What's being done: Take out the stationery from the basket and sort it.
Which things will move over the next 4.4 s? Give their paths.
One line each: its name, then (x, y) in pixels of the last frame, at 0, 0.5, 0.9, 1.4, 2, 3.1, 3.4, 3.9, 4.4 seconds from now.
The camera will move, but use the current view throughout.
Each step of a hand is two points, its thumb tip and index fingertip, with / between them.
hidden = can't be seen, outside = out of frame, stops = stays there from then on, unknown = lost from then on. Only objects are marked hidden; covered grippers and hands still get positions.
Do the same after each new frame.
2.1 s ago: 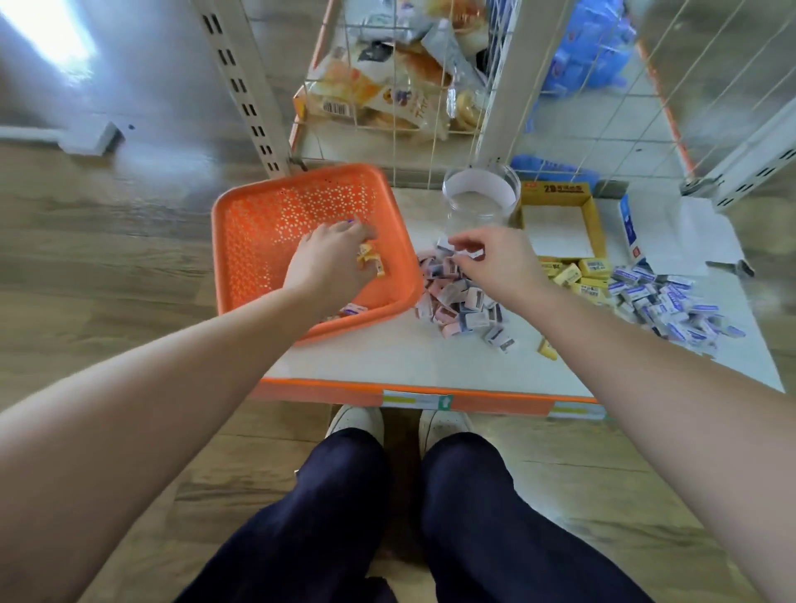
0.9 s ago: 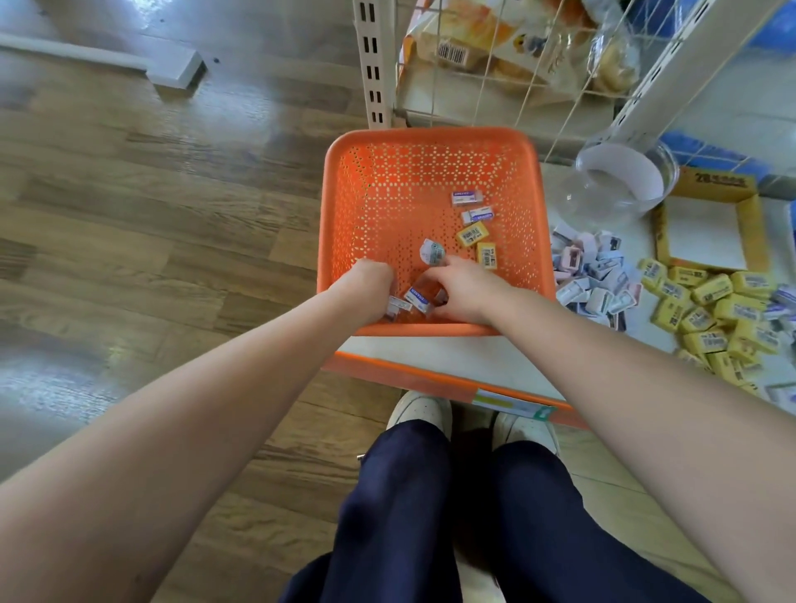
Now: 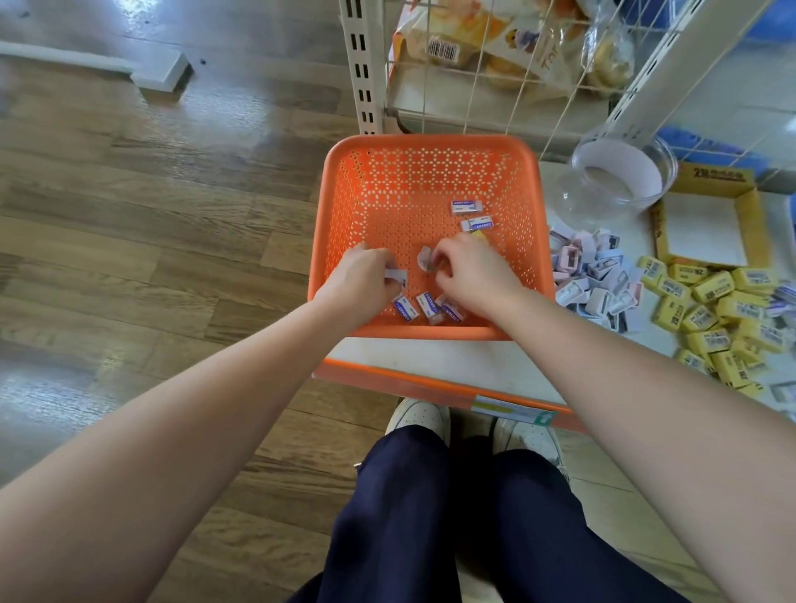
small white pencil sharpener: (396, 276) (401, 266) (403, 265) (405, 263) (612, 240) hidden hidden hidden hidden
yellow eraser: (479, 236) (454, 261) (436, 286) (452, 245) (775, 254) hidden hidden hidden hidden
yellow eraser: (482, 252) (482, 252) (482, 252) (482, 252) (482, 252) (482, 252) (474, 271) (464, 295) (514, 244)
white and blue eraser: (405, 307) (405, 307) (405, 307) (405, 307) (405, 307) (405, 307) (405, 307) (423, 282) (444, 251)
left hand: (389, 277)/(391, 268) (394, 269)/(398, 260) (396, 270)/(399, 261) (399, 265)/(401, 257) (606, 243)/(604, 222) (413, 251)/(420, 237) (393, 311)/(397, 286) (429, 316)/(428, 300) (444, 260)/(439, 243)
right hand: (440, 268)/(433, 257) (458, 268)/(448, 248) (439, 292)/(432, 269) (446, 251)/(445, 229) (718, 263)/(722, 228) (559, 263)/(544, 242) (450, 297)/(442, 271) (467, 296)/(462, 273) (510, 251)/(503, 210)

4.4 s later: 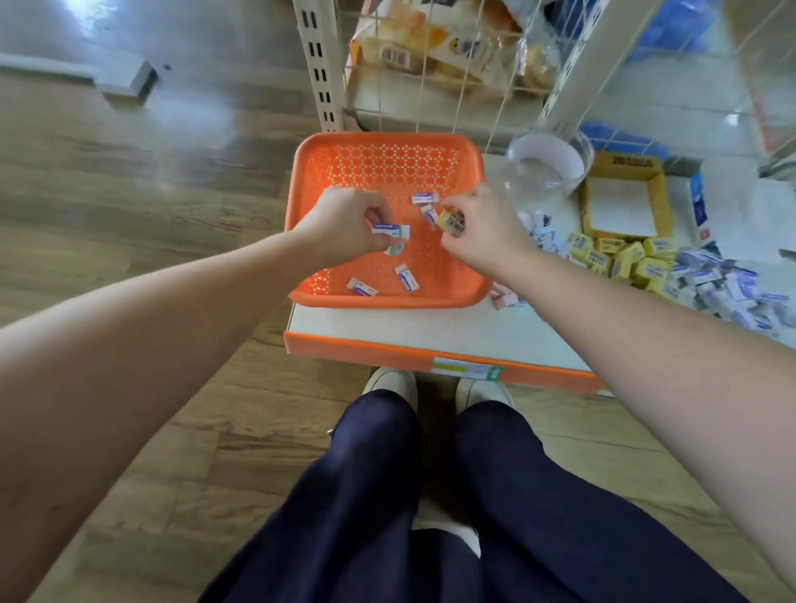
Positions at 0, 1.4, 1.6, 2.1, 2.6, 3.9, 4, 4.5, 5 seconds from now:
yellow eraser: (450, 223) (681, 270) (653, 283) (662, 282) (671, 281) hidden hidden hidden hidden
white and blue eraser: (391, 230) (643, 272) (630, 266) (682, 266) (763, 310) hidden hidden hidden hidden
white and blue eraser: (362, 287) (362, 287) (362, 287) (362, 287) (362, 287) (362, 287) (361, 288) (406, 221) (659, 228)
white and blue eraser: (407, 277) hidden hidden hidden hidden (398, 281) (409, 272) (476, 217) (705, 239)
left hand: (392, 239)/(387, 225) (622, 277)/(621, 265) (611, 271)/(609, 261) (652, 268)/(659, 255) (632, 265)/(642, 258) (354, 289)/(363, 270) (355, 289)/(359, 277) (395, 231)/(396, 215) (601, 229)/(599, 215)
right hand: (446, 228)/(440, 195) (673, 278)/(673, 259) (648, 289)/(648, 267) (674, 273)/(671, 259) (747, 308)/(754, 308) (397, 285)/(388, 268) (402, 276)/(390, 262) (479, 225)/(473, 204) (705, 249)/(688, 229)

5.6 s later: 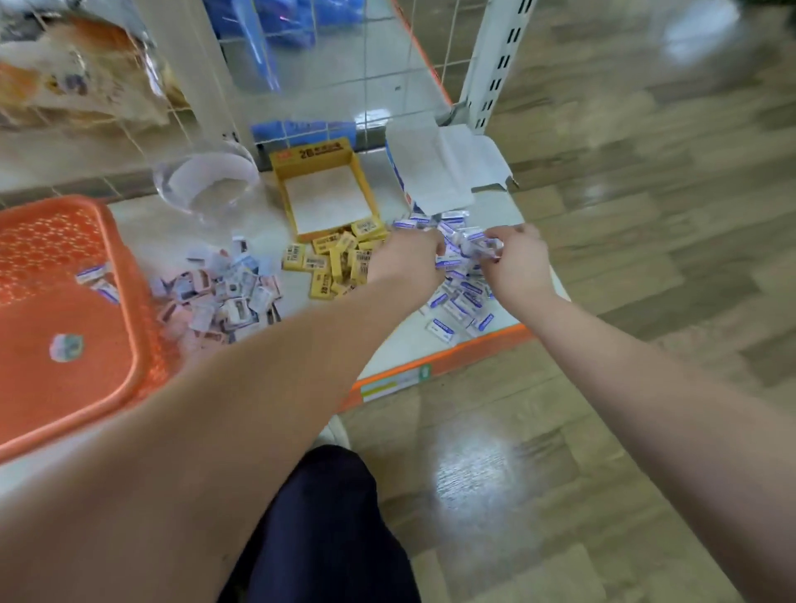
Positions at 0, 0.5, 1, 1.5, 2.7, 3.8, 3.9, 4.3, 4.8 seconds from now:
orange plastic basket: (50, 321) (50, 321) (50, 321) (50, 321) (50, 321) (50, 321) (50, 321) (50, 321) outside
white and blue eraser: (485, 246) (405, 226) hidden hidden hidden hidden hidden hidden hidden
white and blue eraser: (91, 274) (91, 274) (91, 274) (91, 274) (21, 240) (425, 261) hidden hidden hidden
white and blue eraser: (107, 292) (107, 292) (107, 292) (93, 286) (236, 254) (471, 280) (470, 279) hidden hidden
left hand: (440, 261)/(439, 245) (207, 221)/(219, 188) (7, 324)/(18, 286) (43, 316)/(48, 297) (1, 256)/(19, 226) (407, 267)/(426, 248) (380, 254)/(403, 234) (201, 272)/(215, 249) (159, 399)/(160, 360)
right hand: (494, 259)/(486, 237) (408, 238)/(396, 214) (103, 270)/(97, 252) (79, 280)/(89, 277) (223, 269)/(232, 248) (487, 288)/(480, 268) (483, 290)/(476, 268) (344, 281)/(341, 259) (218, 346)/(205, 320)

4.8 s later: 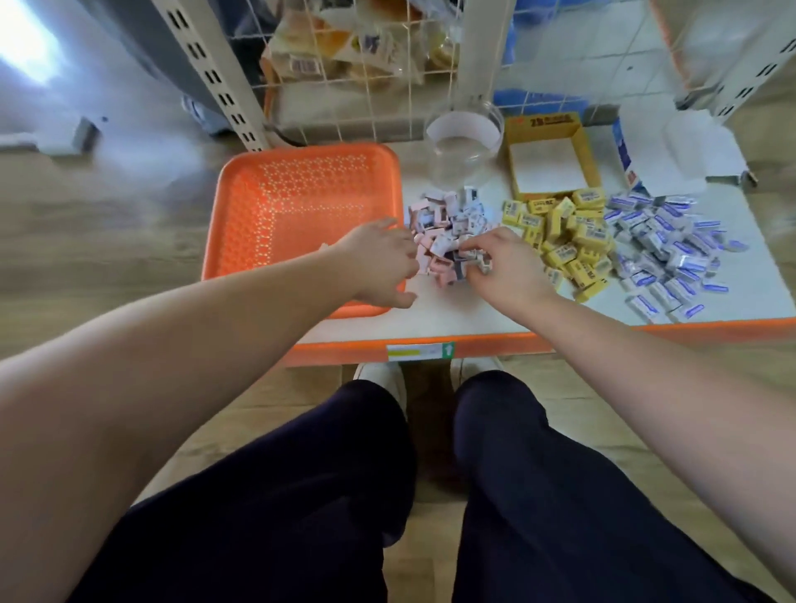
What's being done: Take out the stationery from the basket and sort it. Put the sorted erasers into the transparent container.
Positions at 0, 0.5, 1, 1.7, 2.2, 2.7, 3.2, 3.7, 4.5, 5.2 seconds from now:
orange plastic basket: (306, 228) (275, 218) (263, 221) stops
round transparent container: (461, 144) (461, 144) (461, 144) (461, 144) (461, 144) (464, 172) stops
small white pencil sharpener: hidden hidden hidden hidden hidden hidden hidden (432, 257) (424, 242) (447, 156)
small white pencil sharpener: hidden hidden hidden hidden hidden hidden (475, 267) (469, 263) (483, 236) (493, 138)
left hand: (418, 294)/(410, 269) (386, 268)/(390, 248) (454, 254)/(434, 206) (449, 233)/(421, 196) (449, 214)/(427, 180) (445, 237)/(438, 214) (455, 269)/(449, 223) (451, 274)/(452, 238) (427, 246)/(432, 230) (443, 158)/(448, 146)
right hand: (471, 265)/(460, 244) (454, 255)/(442, 231) (480, 255)/(484, 202) (483, 213)/(490, 182) (461, 157)/(462, 140) (469, 193)/(452, 187) (474, 273)/(469, 239) (466, 273)/(457, 244) (478, 247)/(471, 227) (484, 148)/(482, 134)

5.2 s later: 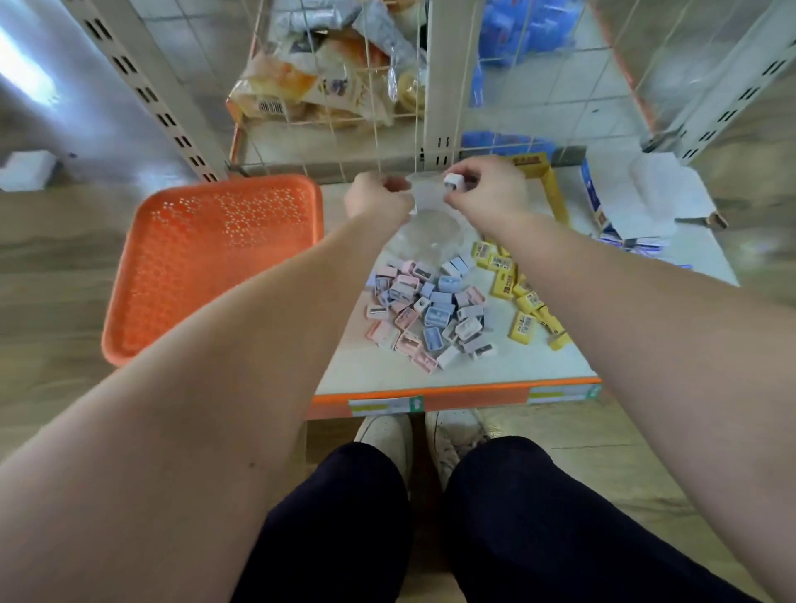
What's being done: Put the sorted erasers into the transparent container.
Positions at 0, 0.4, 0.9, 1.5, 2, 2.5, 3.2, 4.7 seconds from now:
small white pencil sharpener: (408, 199) (409, 204) (419, 217) (431, 232) (431, 232) (431, 232) (431, 232) hidden
small white pencil sharpener: (454, 182) (449, 199) (441, 205) (433, 212) (433, 212) (433, 212) (433, 212) hidden
handful of pastel pencil sharpeners: hidden hidden hidden hidden (424, 294) (425, 289) (432, 295) (438, 195)
left hand: (402, 202)/(408, 190) (410, 217)/(415, 183) (390, 200)/(401, 189) (402, 301)/(425, 272) (411, 303)/(410, 282) (406, 303)/(412, 284) (414, 303)/(419, 274) (421, 200)/(413, 176)
right hand: (444, 193)/(443, 178) (440, 211)/(444, 180) (436, 219)/(425, 213) (436, 333)/(428, 273) (438, 323)/(428, 275) (445, 316)/(435, 278) (451, 304)/(442, 278) (440, 197)/(442, 169)

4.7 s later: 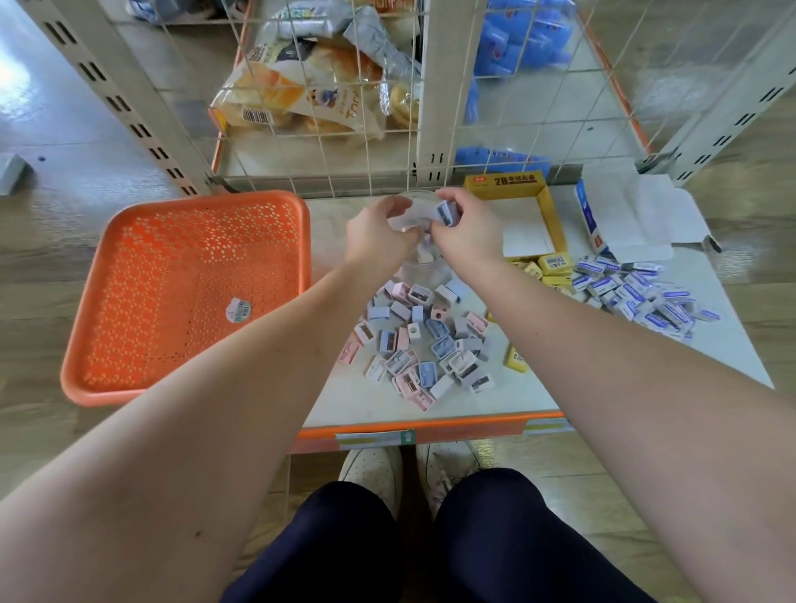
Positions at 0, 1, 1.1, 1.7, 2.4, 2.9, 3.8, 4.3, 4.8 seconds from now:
handful of pastel pencil sharpeners: (432, 216) (411, 245) (411, 245) (411, 245) (411, 245) (411, 245) (411, 245) (411, 245) hidden
handful of blue and white pencil sharpeners: hidden (400, 298) (404, 301) (406, 314) (409, 317) (410, 314) (406, 308) (400, 289) (423, 233)
left hand: (414, 223)/(406, 197) (390, 302)/(377, 264) (398, 308)/(383, 268) (392, 327)/(389, 282) (382, 305)/(387, 295) (394, 317)/(392, 290) (386, 308)/(388, 287) (379, 281)/(387, 269) (395, 231)/(401, 216)
right hand: (433, 220)/(436, 190) (422, 319)/(403, 285) (417, 328)/(399, 283) (411, 350)/(396, 308) (421, 339)/(416, 327) (422, 333)/(407, 297) (419, 333)/(412, 298) (399, 309)/(399, 280) (435, 250)/(433, 215)

